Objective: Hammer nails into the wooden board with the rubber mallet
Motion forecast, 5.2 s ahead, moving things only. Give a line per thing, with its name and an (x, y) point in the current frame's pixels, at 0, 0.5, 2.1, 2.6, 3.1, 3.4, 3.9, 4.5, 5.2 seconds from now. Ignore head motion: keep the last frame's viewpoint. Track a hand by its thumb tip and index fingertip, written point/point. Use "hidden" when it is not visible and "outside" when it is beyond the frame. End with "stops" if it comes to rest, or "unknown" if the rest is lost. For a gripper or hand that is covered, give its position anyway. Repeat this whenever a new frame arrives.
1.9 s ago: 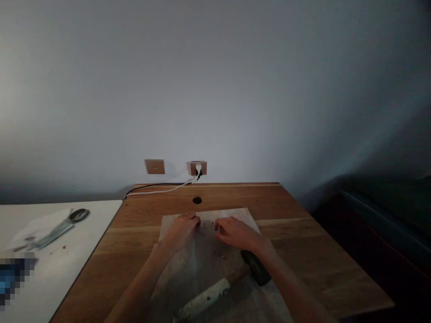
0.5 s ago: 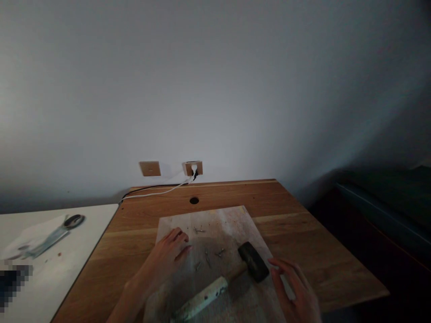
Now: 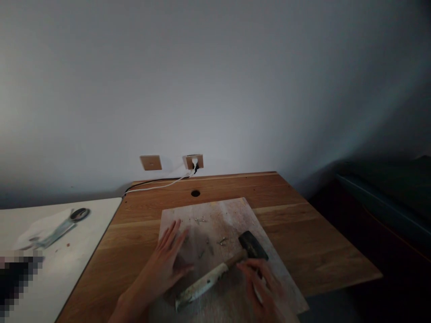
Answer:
bunch of small nails: (208, 246) hidden (212, 250) (212, 248) (216, 250) (218, 251) (223, 250) (219, 251) (220, 252)
left hand: (188, 265)/(188, 233) (226, 257)/(231, 236) (206, 258)/(216, 241) (211, 255)/(218, 248) (212, 255)/(219, 260) (213, 258)/(226, 247) (217, 255)/(229, 251) (214, 257)/(221, 264) (212, 258)/(220, 265)
right hand: (251, 278)/(237, 265) (236, 284)/(224, 274) (245, 290)/(235, 276) (246, 287)/(234, 277) unknown

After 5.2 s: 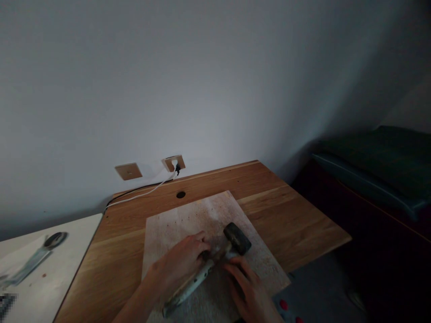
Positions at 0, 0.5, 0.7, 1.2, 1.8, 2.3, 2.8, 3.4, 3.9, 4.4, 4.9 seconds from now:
rubber mallet with white handle: (213, 262) (213, 262) (213, 262) (213, 262) (213, 262) (213, 262) (213, 262) (213, 262) (213, 262) (245, 269) (253, 253)
pale wooden board: (201, 249) (201, 249) (201, 249) (200, 250) (165, 257) (133, 265) (135, 266) (200, 259) (201, 256) stops
left hand: (199, 257)/(208, 262) (203, 252)/(211, 256) (192, 257)/(204, 253) outside/(170, 285) outside/(123, 287) unknown
right hand: (237, 281)/(221, 269) (234, 278)/(221, 269) (233, 277)/(222, 269) (250, 276)/(250, 261) (225, 280)/(225, 253) (192, 308)/(189, 271) (199, 289)/(193, 264) (273, 268)/(264, 256) (229, 286)/(225, 278) (239, 277)/(228, 275) (246, 264)/(242, 251)

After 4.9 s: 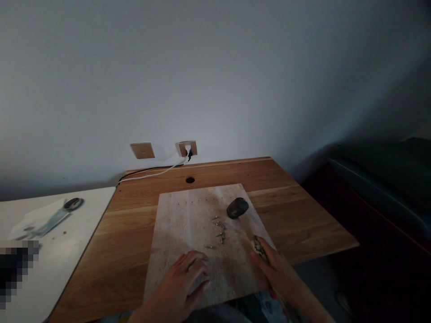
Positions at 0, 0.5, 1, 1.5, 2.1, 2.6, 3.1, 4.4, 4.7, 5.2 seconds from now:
rubber mallet with white handle: (257, 242) (253, 241) (264, 231) (262, 232) (262, 231) (263, 232) (262, 232) (258, 217) (258, 214) (254, 218)
small metal nail: hidden hidden (217, 216) (225, 191) (229, 193) stops
left hand: (204, 282)/(210, 279) (203, 255)/(210, 253) (215, 218)/(217, 219) (223, 194)/(229, 193) (226, 195)/(231, 194) (228, 197)/(231, 194) (230, 195)/(230, 194) (228, 195)/(233, 194) (229, 198)/(232, 191) (226, 197)/(231, 196)
right hand: (251, 250)/(247, 239) (244, 234)/(242, 224) (252, 220)/(251, 214) (252, 220)/(251, 213) (252, 220)/(252, 215) (252, 219)/(252, 214) (252, 217)/(252, 213) (244, 200)/(244, 204) (244, 196)/(243, 201) (241, 201)/(240, 205)

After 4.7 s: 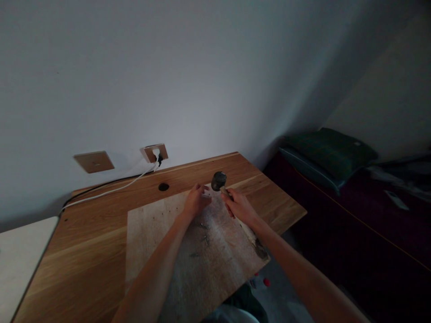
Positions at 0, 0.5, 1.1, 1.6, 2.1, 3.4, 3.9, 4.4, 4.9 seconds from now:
rubber mallet with white handle: (236, 210) (234, 214) (233, 214) (233, 215) (234, 218) (238, 230) stops
small metal nail: hidden hidden hidden hidden hidden hidden (209, 222) (198, 195) (201, 197)
left hand: (208, 199)/(210, 192) (205, 198)/(209, 196) (206, 198)/(209, 196) (206, 198)/(209, 197) (205, 198)/(209, 197) (199, 209)/(201, 208) (206, 222)/(211, 220) (197, 196)/(200, 193) (196, 201)/(202, 198)
right hand: (222, 195)/(222, 200) (220, 200)/(219, 204) (220, 201)/(218, 202) (219, 201)/(217, 202) (221, 205)/(220, 206) (227, 214)/(224, 213) stops

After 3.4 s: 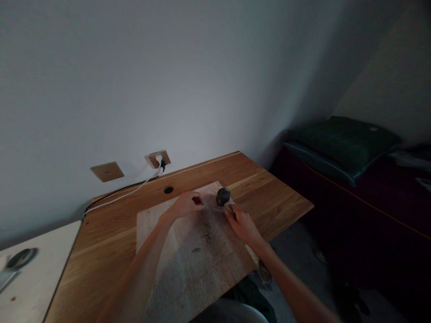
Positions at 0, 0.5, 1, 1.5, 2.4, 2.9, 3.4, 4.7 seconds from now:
rubber mallet with white handle: (239, 226) (240, 226) (240, 226) (240, 225) (241, 226) (227, 214) (224, 212) (238, 234)
small metal nail: hidden (210, 220) (199, 195) (202, 197) stops
left hand: (200, 208)/(202, 207) (208, 220)/(213, 218) (198, 196)/(201, 193) (198, 201)/(203, 198) (199, 201)/(202, 200) (200, 202)/(203, 199) (202, 202)/(203, 196) (205, 226)/(204, 223)
right hand: (227, 211)/(225, 211) (228, 211)/(226, 211) (227, 211)/(225, 212) (227, 211)/(225, 211) (227, 211)/(225, 210) (213, 202)/(212, 206) (210, 200)/(209, 204) (225, 220)/(223, 219)

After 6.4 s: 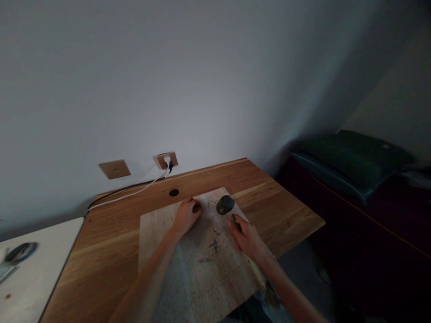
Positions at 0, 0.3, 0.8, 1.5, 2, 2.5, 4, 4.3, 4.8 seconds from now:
rubber mallet with white handle: (243, 237) (229, 227) (224, 227) (238, 239) (236, 241) (236, 242) (230, 237) (220, 229) (214, 230)
left hand: (198, 209)/(200, 208) (199, 210)/(200, 208) (196, 211)/(201, 209) (210, 227)/(214, 227) (192, 213)/(197, 207) (191, 210)/(195, 208) (192, 211)/(192, 210) (189, 211)/(192, 212) (192, 217)/(190, 204)
right hand: (229, 221)/(227, 226) (215, 212)/(213, 216) (211, 214)/(209, 213) (225, 226)/(221, 224) (224, 225)/(221, 222) (224, 225)/(221, 224) (218, 222)/(215, 223) (208, 215)/(206, 217) (201, 217)/(198, 215)

